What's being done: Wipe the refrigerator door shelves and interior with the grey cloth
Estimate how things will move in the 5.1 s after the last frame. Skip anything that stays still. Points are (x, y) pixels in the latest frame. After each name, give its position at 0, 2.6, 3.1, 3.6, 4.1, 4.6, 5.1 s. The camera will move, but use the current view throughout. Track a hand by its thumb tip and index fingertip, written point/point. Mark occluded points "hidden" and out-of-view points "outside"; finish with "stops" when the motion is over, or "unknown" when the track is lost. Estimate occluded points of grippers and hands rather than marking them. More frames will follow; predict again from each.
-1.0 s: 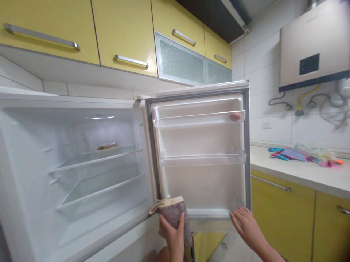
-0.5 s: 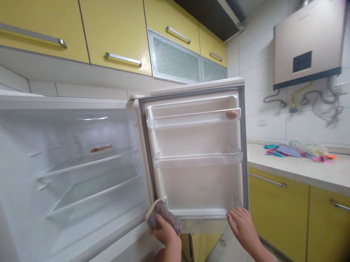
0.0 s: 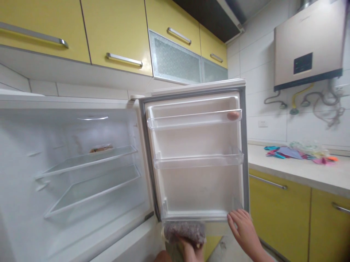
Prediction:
grey patterned cloth: (185, 233) (233, 238) (175, 238) (206, 234) (239, 229) (208, 226) (179, 224)
left hand: (183, 236)/(187, 233) (240, 235)/(238, 230) (188, 236)/(181, 226) unknown
right hand: (227, 218)/(229, 223) (231, 218)/(229, 225) (242, 222)/(235, 215) (259, 222)/(246, 218) (262, 224)/(251, 216) (241, 230)/(237, 213) (235, 227)/(228, 213)

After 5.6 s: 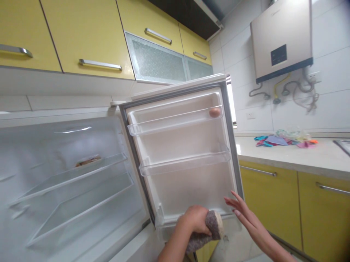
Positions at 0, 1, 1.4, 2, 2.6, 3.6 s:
grey patterned cloth: (208, 229) (173, 214) (182, 214) (199, 223) (218, 223) (182, 217)
left hand: (214, 242)/(209, 221) (175, 216)/(177, 205) (180, 219)/(182, 211) (201, 236)/(201, 220) (214, 230)/(220, 221) (174, 217)/(180, 212)
right hand: (236, 210)/(231, 192) (228, 222)/(225, 201) (228, 223)/(224, 204) (230, 225)/(224, 205) (230, 231)/(225, 214) (231, 231)/(225, 214)

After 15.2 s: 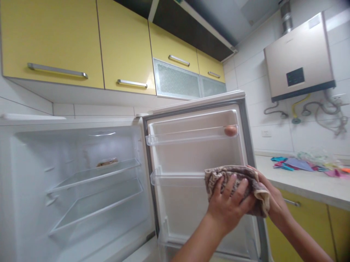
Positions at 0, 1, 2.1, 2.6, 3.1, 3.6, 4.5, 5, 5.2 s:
grey patterned cloth: (237, 188) (164, 190) (171, 187) (239, 193) (183, 188) (159, 180) (230, 183) (226, 187) (219, 185)
left hand: (245, 205)/(256, 194) (163, 182)/(155, 182) (165, 182)/(170, 179) (236, 181)/(236, 181) (180, 179)/(179, 178) (163, 187)/(156, 171) (238, 188)/(234, 175) (177, 182)/(177, 173) (163, 183)/(165, 175)
right hand: (258, 184)/(248, 169) (258, 189)/(246, 173) (255, 189)/(245, 174) (262, 188)/(245, 175) (256, 186)/(245, 174) (253, 185)/(244, 171) (236, 173)/(229, 154) (238, 178)/(222, 169) (228, 188)/(216, 168)

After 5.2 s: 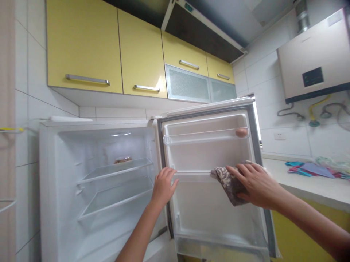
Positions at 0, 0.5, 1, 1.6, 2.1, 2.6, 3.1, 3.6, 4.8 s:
grey patterned cloth: (231, 184) (205, 184) (191, 185) (241, 177) (228, 182) (182, 186) (249, 193) (221, 156) (227, 157)
left hand: (176, 180)/(178, 172) (172, 181)/(176, 169) (170, 182)/(172, 167) (171, 181)/(175, 172) (171, 182)/(175, 172) (165, 184)/(175, 171) (164, 185)/(173, 173) (164, 185)/(171, 174) (166, 187)/(173, 172)
right hand: (240, 188)/(228, 167) (191, 176)/(198, 173) (182, 182)/(184, 173) (243, 179)/(240, 168) (230, 180)/(239, 178) (187, 182)/(188, 180) (246, 189)/(264, 191) (220, 160)/(207, 157) (232, 157)/(226, 154)

